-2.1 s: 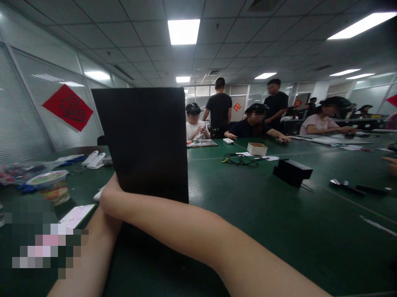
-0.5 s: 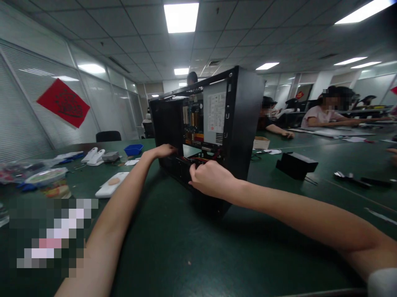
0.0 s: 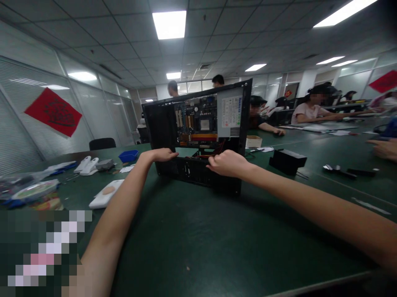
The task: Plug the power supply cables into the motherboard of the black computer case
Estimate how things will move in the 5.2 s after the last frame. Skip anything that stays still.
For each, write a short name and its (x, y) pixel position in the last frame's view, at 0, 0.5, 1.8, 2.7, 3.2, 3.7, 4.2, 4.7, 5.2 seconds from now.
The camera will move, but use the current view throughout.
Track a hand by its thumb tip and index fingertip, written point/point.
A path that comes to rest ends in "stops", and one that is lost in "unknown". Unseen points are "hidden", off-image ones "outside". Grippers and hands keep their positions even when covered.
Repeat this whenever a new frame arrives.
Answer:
multicolored power supply cable bundle: (208, 153) (211, 150) (207, 150) (194, 149) (198, 146) (198, 140) (197, 139) (207, 136) (211, 138)
left hand: (178, 154)/(172, 160) (173, 166)/(175, 167) (170, 168)/(174, 168) (182, 158)/(185, 147) (190, 159)/(198, 137) (190, 154)/(199, 134) (192, 143)/(200, 128) (204, 140)/(209, 114) (205, 139)/(212, 116)
right hand: (207, 166)/(215, 164) (217, 160)/(224, 158) (215, 160)/(223, 158) (186, 142)/(196, 151) (197, 137)/(204, 146) (200, 131)/(205, 140) (192, 138)/(198, 142) (201, 133)/(205, 135) (199, 128)/(208, 137)

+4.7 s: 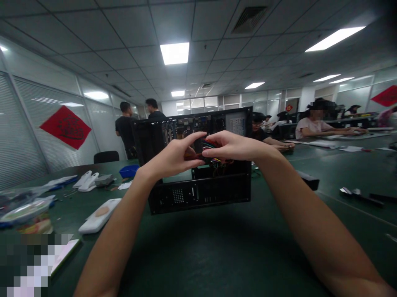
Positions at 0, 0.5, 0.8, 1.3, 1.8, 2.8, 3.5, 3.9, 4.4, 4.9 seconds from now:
multicolored power supply cable bundle: (208, 154) (212, 157) (213, 157) (211, 156) (212, 157) (211, 165) (211, 155) (209, 147) (204, 147) (197, 146)
left hand: (204, 160)/(209, 133) (204, 160)/(212, 136) (204, 161)/(212, 136) (206, 157)/(212, 133) (202, 158)/(208, 134) (202, 166)/(194, 153) (200, 150)/(200, 130) (196, 138)/(194, 129) (194, 136)/(194, 129) (191, 140)/(192, 135)
right hand: (200, 154)/(205, 155) (198, 149)/(208, 157) (199, 150)/(209, 159) (197, 145)/(206, 154) (196, 151)/(204, 158) (204, 170)/(205, 170) (197, 152)/(203, 151) (196, 137)/(199, 139) (193, 131)/(193, 133) (198, 132)/(195, 132)

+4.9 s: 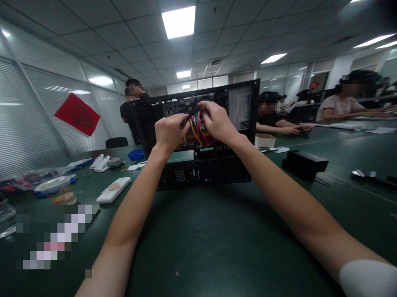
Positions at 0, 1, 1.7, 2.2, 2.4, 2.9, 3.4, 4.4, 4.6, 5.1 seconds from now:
multicolored power supply cable bundle: (197, 129) (201, 147) (201, 147) (201, 149) stops
left hand: (189, 122)/(191, 116) (196, 145)/(197, 146) (196, 146)/(195, 147) (195, 146)/(194, 147) (195, 146)/(194, 146) (196, 146)/(196, 146) stops
right hand: (196, 112)/(194, 113) (207, 146)/(208, 145) (207, 150)/(208, 149) (207, 151)/(208, 149) (207, 151)/(208, 149) (202, 146)/(201, 146) (201, 148)/(201, 147) (203, 148)/(203, 145) (202, 149)/(203, 146) (207, 147)/(206, 149)

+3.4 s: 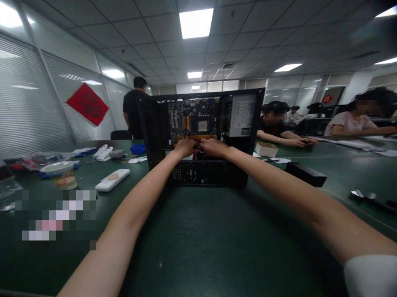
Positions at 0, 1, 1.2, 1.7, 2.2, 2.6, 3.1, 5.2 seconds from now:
left hand: (198, 150)/(197, 148) (195, 148)/(198, 147) (198, 148)/(199, 148) (198, 148)/(198, 148) (197, 148)/(198, 149) (199, 147)/(198, 148) (196, 147)/(198, 147) (189, 142)/(190, 143)
right hand: (201, 149)/(201, 148) (203, 149)/(203, 147) (202, 150)/(203, 147) (207, 149)/(206, 151) (208, 148)/(205, 150) (209, 148)/(206, 149) (208, 148)/(207, 149) (215, 233)/(215, 219)

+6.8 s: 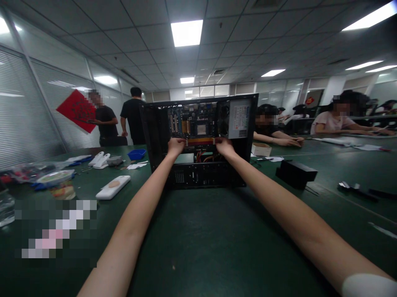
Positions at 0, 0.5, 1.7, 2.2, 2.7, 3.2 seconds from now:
left hand: (182, 143)/(187, 140) (183, 144)/(186, 142) (192, 151)/(196, 148) (195, 151)/(192, 156) (187, 145)/(187, 153) (179, 148)/(182, 158)
right hand: (214, 143)/(211, 141) (214, 144)/(210, 141) (226, 163)/(232, 164) (222, 162)/(229, 164) (216, 164)/(223, 165) (201, 181)/(212, 176)

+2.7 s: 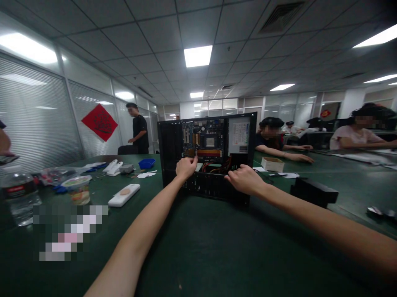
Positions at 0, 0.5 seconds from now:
left hand: (197, 156)/(196, 165) (188, 159)/(191, 169)
right hand: (226, 177)/(233, 178) (210, 194)/(222, 190)

